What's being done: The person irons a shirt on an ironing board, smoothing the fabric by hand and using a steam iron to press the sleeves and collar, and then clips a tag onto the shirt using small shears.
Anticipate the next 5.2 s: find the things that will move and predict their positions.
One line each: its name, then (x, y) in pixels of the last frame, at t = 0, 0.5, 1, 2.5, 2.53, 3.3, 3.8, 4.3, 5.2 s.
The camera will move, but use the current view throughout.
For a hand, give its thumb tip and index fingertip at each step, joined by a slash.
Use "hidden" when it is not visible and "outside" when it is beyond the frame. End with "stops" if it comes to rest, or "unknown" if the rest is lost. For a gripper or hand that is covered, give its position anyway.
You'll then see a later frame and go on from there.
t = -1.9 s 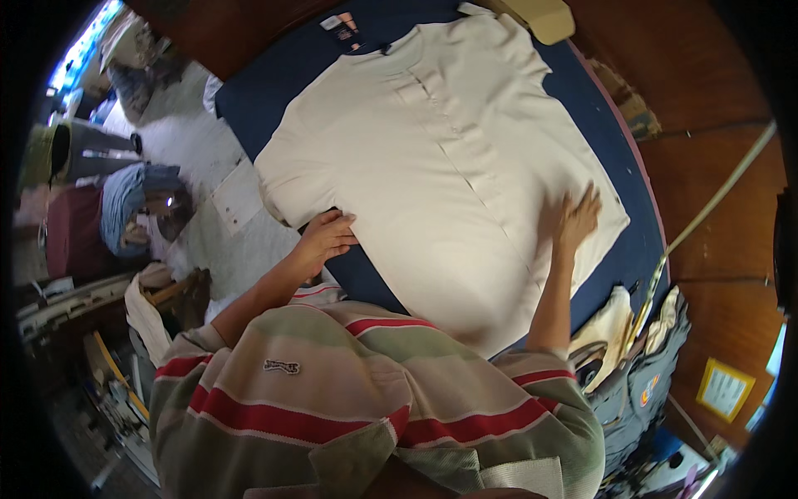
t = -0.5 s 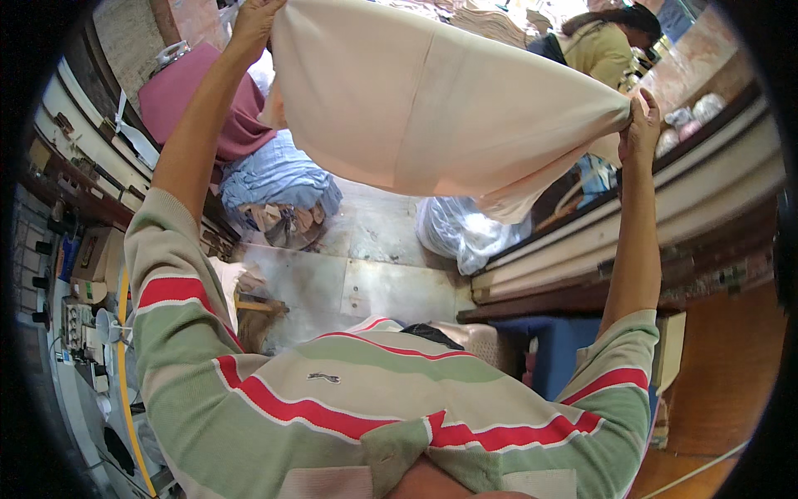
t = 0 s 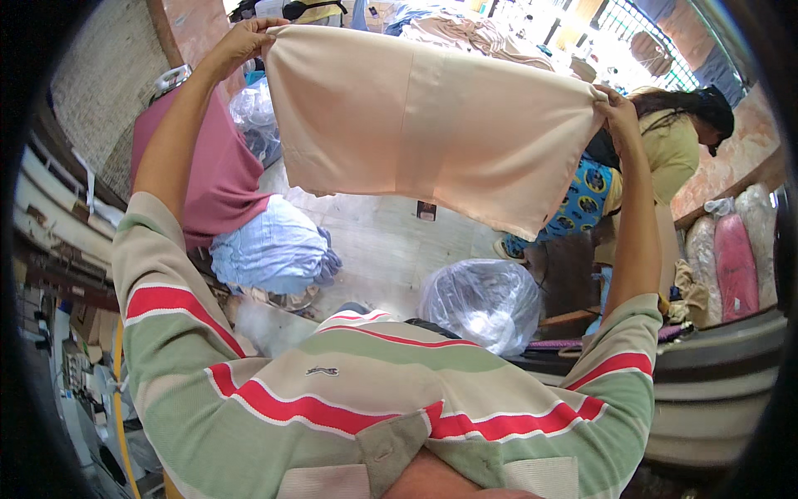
cream button-front shirt: (424, 125) (419, 117) (423, 64) (436, 69) (437, 71) (434, 72) (435, 69) (434, 78) hidden
left hand: (277, 39)/(290, 25) (338, 68)/(338, 66) (394, 7)/(396, 8) (453, 29)/(457, 25) (454, 31)/(458, 29) (445, 29)/(448, 27) (454, 29)/(458, 29) (465, 42)/(466, 45) (449, 232)/(451, 235)
right hand: (595, 101)/(589, 87) (532, 128)/(533, 127) (528, 88)/(530, 89) (405, 113)/(411, 116) (401, 124)/(407, 127) (364, 164)/(365, 169) (365, 157)/(366, 162) (371, 153)/(370, 161) (315, 297)/(317, 301)

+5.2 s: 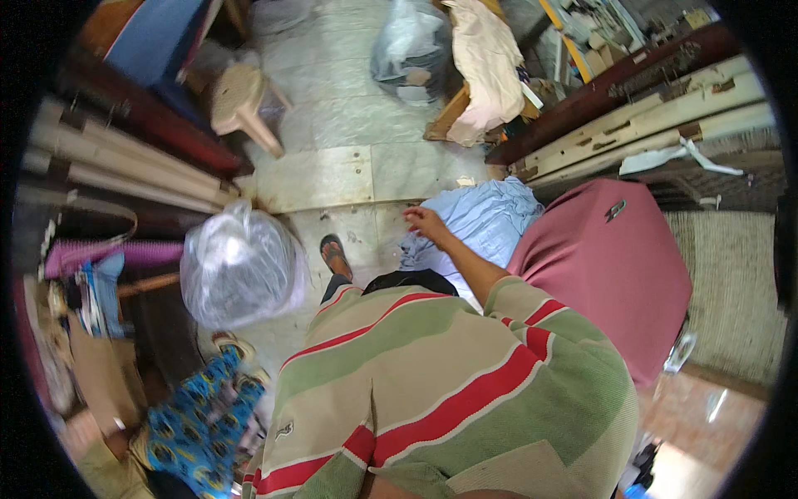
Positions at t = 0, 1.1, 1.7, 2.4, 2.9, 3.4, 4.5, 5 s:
cream button-front shirt: (486, 69) (486, 58) (502, 57) outside outside hidden outside hidden
left hand: (295, 348)/(293, 347) (278, 163)/(275, 172) (275, 128)/(273, 135) outside outside unknown
right hand: (407, 214)/(404, 212) (455, 67)/(461, 65) (548, 29)/(551, 34) unknown

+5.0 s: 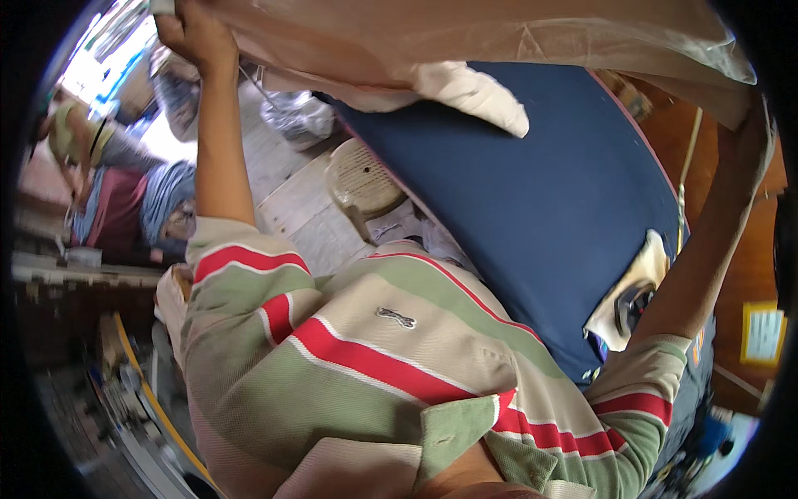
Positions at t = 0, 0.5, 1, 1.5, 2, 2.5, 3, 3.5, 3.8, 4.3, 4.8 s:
cream button-front shirt: (418, 44) (441, 32) (487, 151) (483, 123) (477, 119) (476, 142) (484, 142) (483, 138) (478, 141) (491, 150) (514, 151)
left hand: outside outside (524, 86)/(522, 81) (532, 181)/(544, 171) (500, 176)/(506, 182) (535, 125)/(545, 129) (526, 109)/(518, 99) (510, 109)/(519, 100) (518, 109)/(529, 95) (530, 101)/(531, 91) (550, 126)/(555, 121)

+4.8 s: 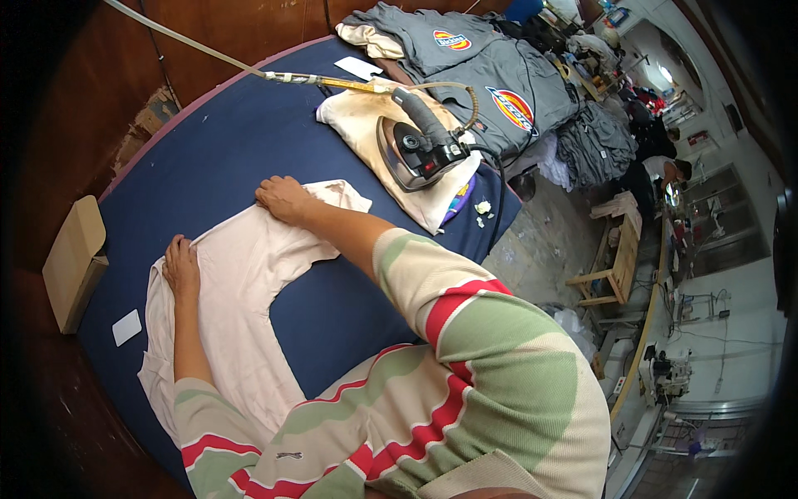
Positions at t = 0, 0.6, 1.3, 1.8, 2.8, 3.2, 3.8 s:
cream button-front shirt: (231, 306) (220, 339) (212, 350) (214, 343) (214, 340) (215, 349) (215, 354)
left hand: (194, 250)/(187, 240) (277, 305)/(269, 291) (277, 253)/(271, 237) (284, 246)/(272, 225) (312, 247)/(303, 228) (294, 306)/(277, 287) (274, 314)/(274, 312)
right hand: (260, 206)/(260, 200) (344, 253)/(335, 241) (313, 215)/(310, 202) (332, 245)/(328, 239) (337, 240)/(324, 214) (360, 266)/(356, 255) (340, 247)/(347, 243)

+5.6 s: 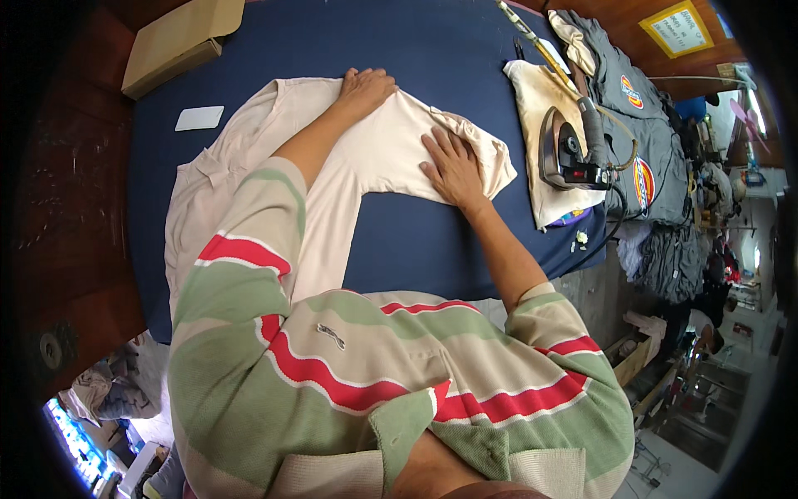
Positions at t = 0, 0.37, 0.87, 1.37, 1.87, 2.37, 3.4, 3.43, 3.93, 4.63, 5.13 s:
cream button-front shirt: (312, 193) (277, 179) (267, 199) (280, 202) (293, 211) (309, 203) (305, 200) (306, 201) (306, 194) (310, 188) (281, 196)
steam iron with gray handle: (571, 152) (571, 152) (571, 152) (573, 151) (440, 159) (386, 119) (378, 120) (390, 125) (390, 126) (400, 132) (461, 162)
left hand: (394, 91)/(389, 90) (408, 137)/(409, 119) (410, 170)/(412, 137) (446, 228)/(457, 197) (292, 103)/(281, 81) (289, 95)/(294, 73) (280, 97)/(281, 73) (280, 96)/(281, 73) (280, 95)/(286, 74) (282, 91)/(281, 71) (357, 205)/(359, 198)
right hand: (424, 166)/(427, 139) (426, 163)/(427, 135) (463, 159)/(464, 129) (580, 128)/(594, 121) (434, 130)/(446, 101) (358, 75)/(382, 69) (353, 81)/(376, 71) (366, 87)/(391, 78) (371, 86)/(395, 81) (379, 102)/(396, 79) (461, 139)/(466, 117)

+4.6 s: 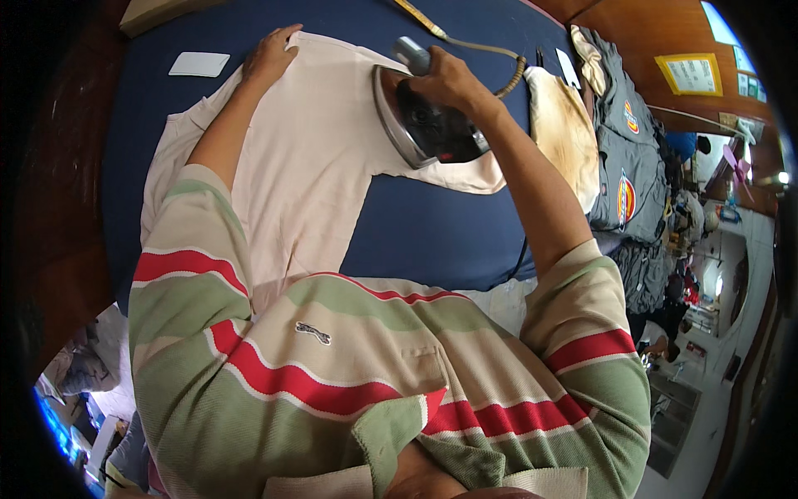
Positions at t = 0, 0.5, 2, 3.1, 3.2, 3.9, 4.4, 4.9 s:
cream button-front shirt: (305, 156) (279, 162) (254, 177) (281, 185) (282, 186) (283, 174) (291, 168) (294, 161)
steam iron with gray handle: (421, 115) (475, 157) (399, 100) (337, 72) (325, 87) (353, 61) (347, 71) (403, 110)
left hand: (295, 48)/(298, 26) (362, 183)/(366, 175) (342, 156)/(338, 146) (257, 84)/(251, 78) (250, 91)/(243, 85) (248, 92)/(240, 92) (291, 36)/(284, 33) (292, 33)/(283, 32)
right hand: (407, 81)/(427, 61) (482, 135)/(489, 114) (395, 66)/(406, 47) (304, 36)/(325, 25) (296, 61)/(313, 44) (325, 15)/(349, 9) (323, 30)/(347, 23) (390, 74)/(409, 66)

